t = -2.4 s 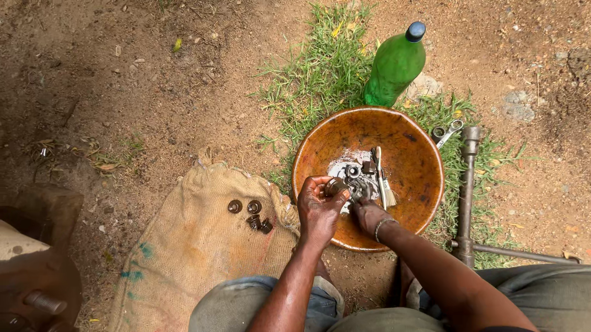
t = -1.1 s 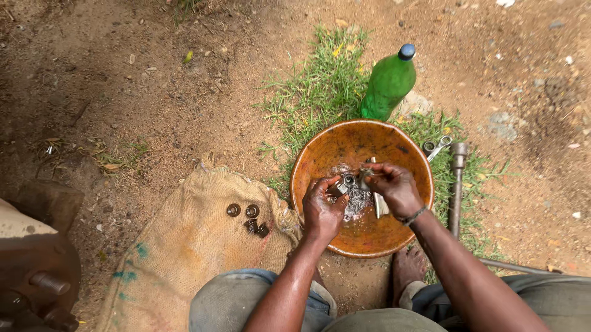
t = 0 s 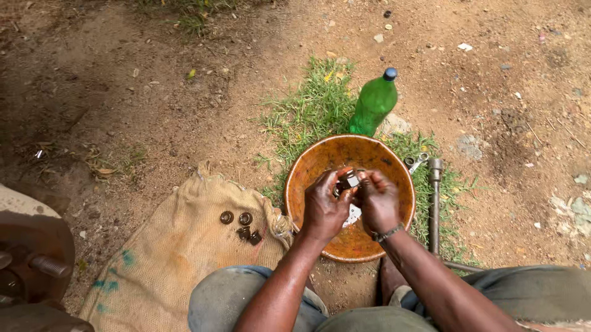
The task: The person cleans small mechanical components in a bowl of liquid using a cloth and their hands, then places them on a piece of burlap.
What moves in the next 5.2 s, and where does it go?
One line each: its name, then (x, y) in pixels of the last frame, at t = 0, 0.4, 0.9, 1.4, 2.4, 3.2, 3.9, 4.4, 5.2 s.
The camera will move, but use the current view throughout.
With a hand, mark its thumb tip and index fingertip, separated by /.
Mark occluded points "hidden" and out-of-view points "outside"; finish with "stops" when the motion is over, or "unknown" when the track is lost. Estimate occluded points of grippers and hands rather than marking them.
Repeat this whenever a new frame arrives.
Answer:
dark metal lug nut: (349, 182) (342, 188) (344, 191) (341, 188) (351, 184) (350, 190) (354, 190) (358, 190) (344, 188)
small grey cloth: (361, 187) (355, 183) (354, 189) (354, 185) (370, 185) (367, 187) (376, 194) (383, 190) (366, 190)
left hand: (350, 193)/(348, 171) (345, 193)/(348, 176) (344, 193)/(342, 173) (349, 194)/(354, 176) (358, 195)/(355, 175) (354, 195)/(359, 175) (363, 204)/(362, 180) (360, 203)/(363, 180) (346, 197)/(345, 178)
right hand: (360, 174)/(357, 177) (348, 184)/(352, 184) (348, 192)/(352, 185) (343, 189)/(350, 184) (365, 182)/(362, 173) (353, 190)/(358, 183) (375, 189)/(361, 176) (369, 183)/(368, 178) (351, 194)/(354, 188)

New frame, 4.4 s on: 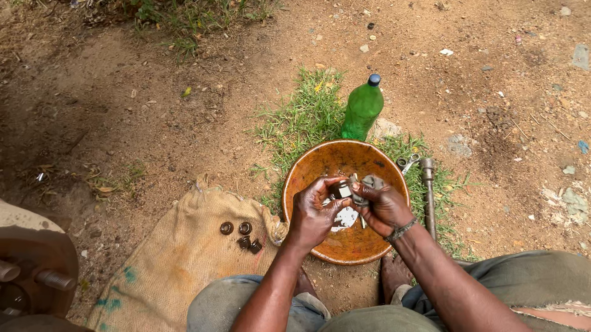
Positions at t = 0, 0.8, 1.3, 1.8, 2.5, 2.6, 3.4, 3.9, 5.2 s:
dark metal lug nut: (342, 190) (329, 190) (335, 198) (334, 199) (333, 200) (336, 196) (325, 186) hidden (322, 204)
small grey cloth: (367, 188) (350, 190) (356, 185) (350, 192) (354, 197) (355, 196) (340, 188) (329, 222) (368, 203)
left hand: (345, 202)/(345, 181) (331, 198)/(329, 180) (342, 207)/(346, 187) (342, 219)/(352, 199) (351, 213)/(347, 192) (346, 205)/(344, 188) (328, 191)/(326, 189) (317, 195)/(313, 203) (330, 207)/(323, 196)
right hand: (352, 183)/(352, 178) (337, 195)/(339, 189) (340, 197)/(342, 180) (336, 211)/(337, 192) (346, 195)/(348, 190) (351, 188)/(345, 183) (325, 202)/(332, 180) (338, 217)/(335, 205) (368, 186)/(361, 192)

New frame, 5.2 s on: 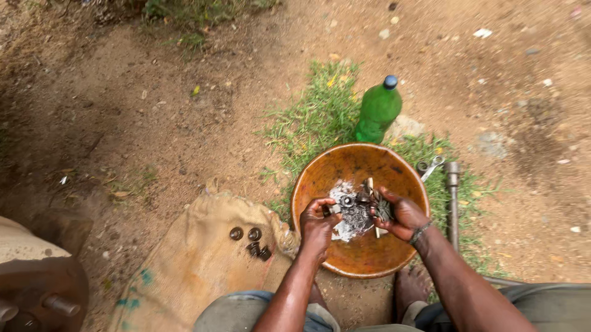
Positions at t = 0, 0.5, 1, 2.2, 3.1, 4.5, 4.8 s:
small grey cloth: (382, 207) (370, 206) (357, 204) (352, 204) (351, 209) stops
left hand: (341, 213)/(333, 201) (343, 217)/(347, 216) (330, 202)/(331, 197) (330, 197)/(339, 205) stops
right hand: (382, 189)/(375, 195) (328, 189)/(331, 201) (359, 194)/(354, 198) (350, 203)/(349, 202) (346, 207)/(347, 210) (346, 205)/(348, 218) (348, 205)/(345, 204)

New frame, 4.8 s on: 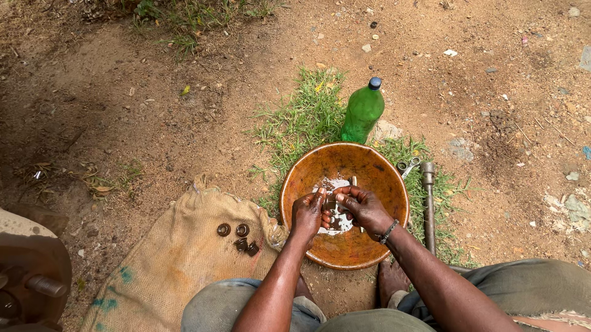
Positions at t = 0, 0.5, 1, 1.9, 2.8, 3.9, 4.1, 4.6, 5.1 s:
small grey cloth: (343, 205) (348, 207) (345, 205) hidden hidden (351, 207) (354, 204) (365, 211) (364, 207)
left hand: (322, 192)/(328, 202) (324, 192)/(329, 203) (324, 193)/(331, 203) (321, 191)/(335, 196) (319, 189)/(334, 194) (319, 188)/(332, 191) (321, 189)/(329, 194) (313, 188)/(319, 188) (318, 189)/(320, 193)
right hand: (338, 198)/(335, 198) (335, 208)/(335, 205) (337, 202)/(336, 204) (328, 209)/(341, 205) (329, 212)/(342, 203) (337, 209)/(340, 191) (336, 206)/(340, 195) (356, 196)/(352, 196) (350, 207)/(352, 200)

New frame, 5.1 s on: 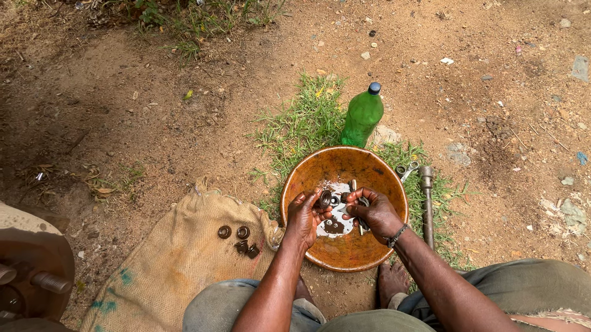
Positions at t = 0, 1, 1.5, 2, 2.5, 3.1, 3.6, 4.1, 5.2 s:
dark metal lug nut: (323, 199) (336, 207) (340, 208) (339, 211) (344, 213) (345, 213) (341, 210) (327, 194) (315, 205)
small grey cloth: (362, 208) (355, 210) (350, 212) (352, 211) (360, 218) (357, 215) (354, 213) (354, 214) (339, 235)
white toothbrush: (356, 202) (356, 202) (356, 202) (356, 202) (356, 202) (356, 202) (356, 202) (356, 202) (366, 151)
left hand: (316, 191)/(319, 195) (340, 203)/(339, 202) (341, 204)/(340, 200) (338, 202)/(340, 211) (347, 218)/(350, 207) (340, 203)/(338, 201) (341, 201)/(342, 208) (320, 197)/(322, 182) (306, 196)/(312, 196)
right hand: (348, 209)/(349, 202) (341, 210)/(351, 205) (341, 211)/(344, 219) (347, 213)/(357, 215) (351, 216)/(356, 220) (350, 211)/(354, 213) (351, 213)/(356, 210) (349, 210)/(351, 218) (359, 212)/(363, 209)

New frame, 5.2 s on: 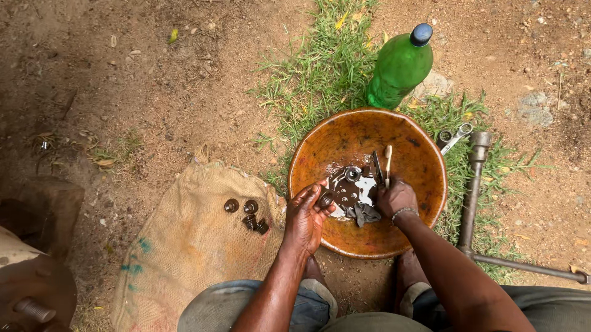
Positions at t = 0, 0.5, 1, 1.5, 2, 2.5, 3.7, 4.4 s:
dark metal lug nut: (325, 198) (316, 200) (308, 189) (320, 191) (313, 204) (325, 196) (323, 210) (323, 218)
white toothbrush: (388, 173) (374, 205) (351, 256) (323, 254) (317, 275) (336, 255) (350, 299) (336, 284)
left hand: (314, 189)/(322, 184) (305, 188)/(314, 185) (296, 174)/(306, 174) (306, 178)/(323, 175) (311, 190)/(317, 181) (311, 185)/(325, 179) (320, 192)/(326, 174) (324, 195)/(330, 175)
right hand: (385, 188)/(391, 182) (385, 214)/(380, 208) (364, 237)/(350, 219) (338, 231)/(331, 204) (328, 246)/(317, 223) (347, 227)/(332, 205) (347, 242)/(329, 218) (354, 247)/(334, 225)

